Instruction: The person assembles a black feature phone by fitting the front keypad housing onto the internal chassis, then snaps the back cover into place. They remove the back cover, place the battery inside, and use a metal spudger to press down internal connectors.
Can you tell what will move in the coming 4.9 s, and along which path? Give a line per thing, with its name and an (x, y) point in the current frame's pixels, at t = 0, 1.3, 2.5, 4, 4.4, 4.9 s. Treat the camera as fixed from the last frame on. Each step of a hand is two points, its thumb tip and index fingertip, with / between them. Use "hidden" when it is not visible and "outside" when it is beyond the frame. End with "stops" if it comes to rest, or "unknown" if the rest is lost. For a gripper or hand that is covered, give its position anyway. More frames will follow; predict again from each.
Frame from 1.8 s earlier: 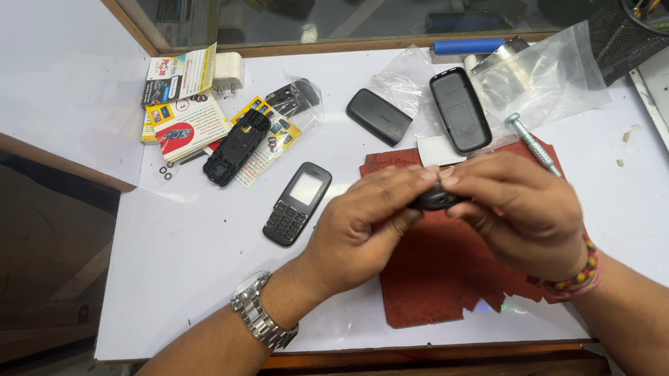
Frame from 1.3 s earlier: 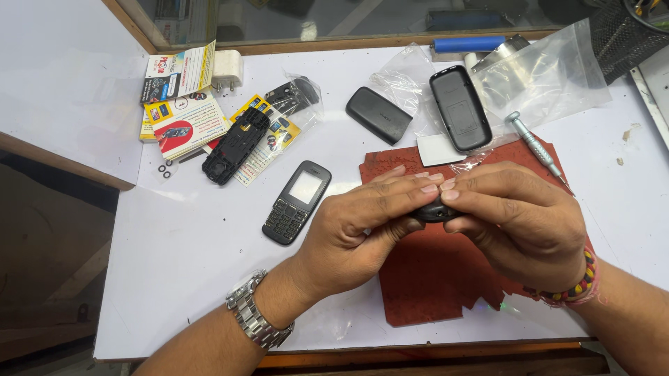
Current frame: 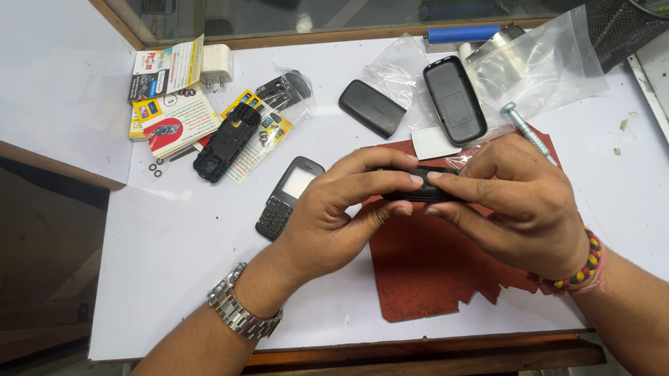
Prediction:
black feature phone with open battery bay: (420, 185) (453, 217) (422, 166) (428, 187) (416, 177) (432, 207)
left hand: (409, 211)/(423, 182) (434, 254)/(438, 232) (379, 172)/(392, 144) (409, 208)/(415, 179) (406, 190)/(414, 160) (410, 223)/(424, 198)
right hand: (436, 213)/(434, 179) (443, 256)/(464, 213) (436, 184)/(432, 172) (452, 201)/(449, 170) (460, 185)/(458, 149) (436, 213)/(438, 182)

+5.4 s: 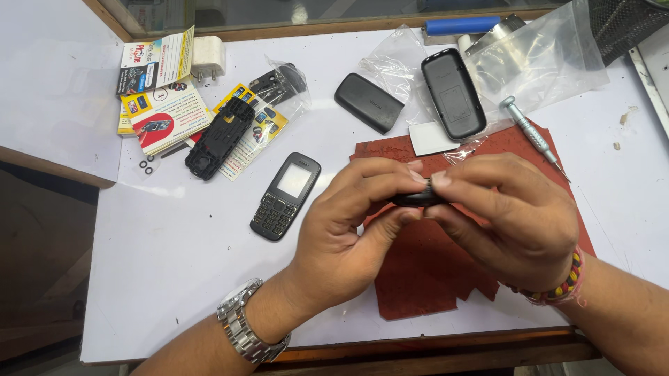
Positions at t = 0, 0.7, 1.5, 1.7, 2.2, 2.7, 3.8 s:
black feature phone with open battery bay: (418, 196) (426, 195) (418, 204) (401, 182) (405, 179) (412, 186) (394, 181)
left hand: (413, 216)/(418, 189) (400, 203)/(398, 180) (398, 186)/(434, 192) (377, 161)/(418, 155) (426, 217)/(378, 117) (422, 225)/(423, 165) (399, 193)/(401, 156)
right hand: (429, 209)/(440, 178) (433, 210)/(445, 176) (451, 155)/(430, 141) (419, 187)/(419, 138) (449, 175)/(434, 131) (421, 200)/(418, 136) (471, 342)/(477, 329)

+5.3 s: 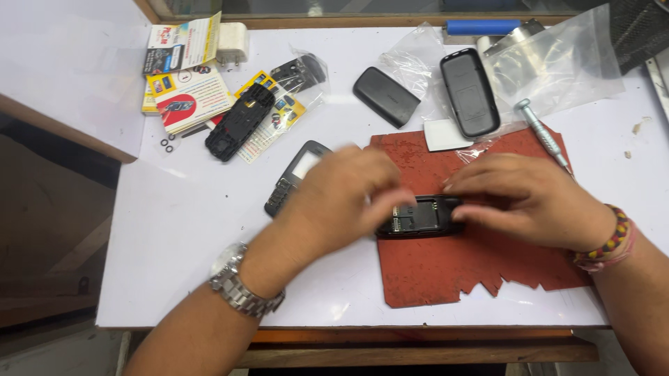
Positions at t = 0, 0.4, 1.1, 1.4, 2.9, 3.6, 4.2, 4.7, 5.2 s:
black phone back cover shell: (469, 93) (469, 93) (470, 107) (475, 108) (497, 97) (489, 110) (481, 109) stops
black-framed screen lens with white backing: (447, 135) (447, 135) (447, 135) (447, 135) (447, 135) (447, 135) (447, 135) (467, 127) (491, 165)
left hand: (413, 203)/(391, 194) (325, 163)/(299, 146) (384, 199)/(372, 189) (379, 204)/(373, 200) (381, 202)/(380, 198) (386, 215)/(364, 210) (355, 160)/(342, 150) (409, 231)/(415, 200) (404, 235)/(417, 216)
right hand: (463, 220)/(452, 194) (487, 154)/(489, 142) (507, 113)/(511, 109) (518, 113)/(519, 107) (559, 97)/(562, 93) (532, 114)/(535, 111) (466, 156)/(472, 127) (477, 127)/(471, 112) (482, 156)/(480, 145)

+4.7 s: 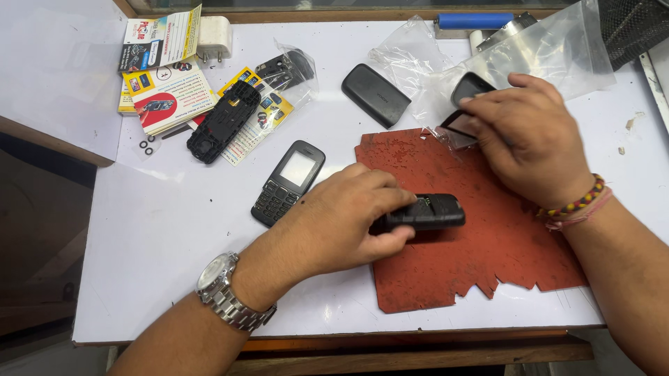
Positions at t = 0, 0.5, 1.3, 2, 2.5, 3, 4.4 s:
black feature phone with open battery bay: (416, 214) (416, 212) (412, 216) (412, 216) (412, 216) (410, 217) (416, 229)
black phone back cover shell: (479, 97) (479, 97) (479, 97) (479, 97) (489, 116) (548, 98) (543, 92)
black-framed screen lens with white backing: (461, 124) (486, 163) (483, 158) stops
black plastic inner phone chassis: (224, 121) (224, 121) (238, 114) (284, 121) (262, 115) (264, 125) (264, 125)
left hand: (403, 232)/(409, 200) (398, 237)/(411, 217) (261, 132)/(242, 95) (297, 126)/(309, 114) (322, 137)/(321, 115) (395, 256)/(405, 201) (410, 277)/(421, 193)
right hand: (470, 124)/(465, 109) (476, 154)/(473, 143) (484, 146)/(483, 134) (465, 145)/(466, 133) (511, 112)/(517, 84) (535, 103)/(551, 86) (533, 137)/(545, 113)

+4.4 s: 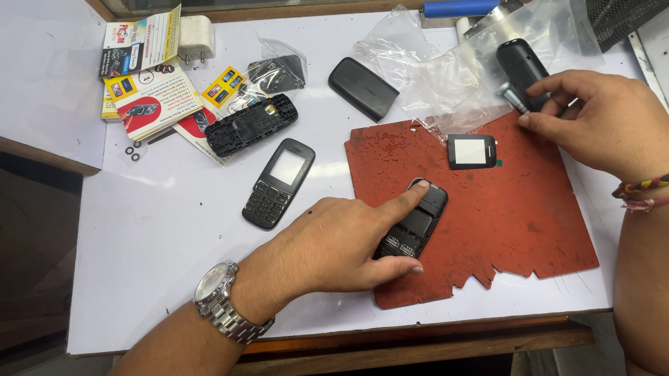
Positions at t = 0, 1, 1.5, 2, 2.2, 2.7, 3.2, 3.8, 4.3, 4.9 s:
left hand: (408, 271)/(415, 185) (408, 254)/(414, 204) (412, 243)/(417, 197) (417, 298)/(436, 178) (415, 301)/(423, 169) (413, 297)/(411, 163) (416, 294)/(411, 166) stops
right hand: (526, 123)/(537, 99) outside unknown

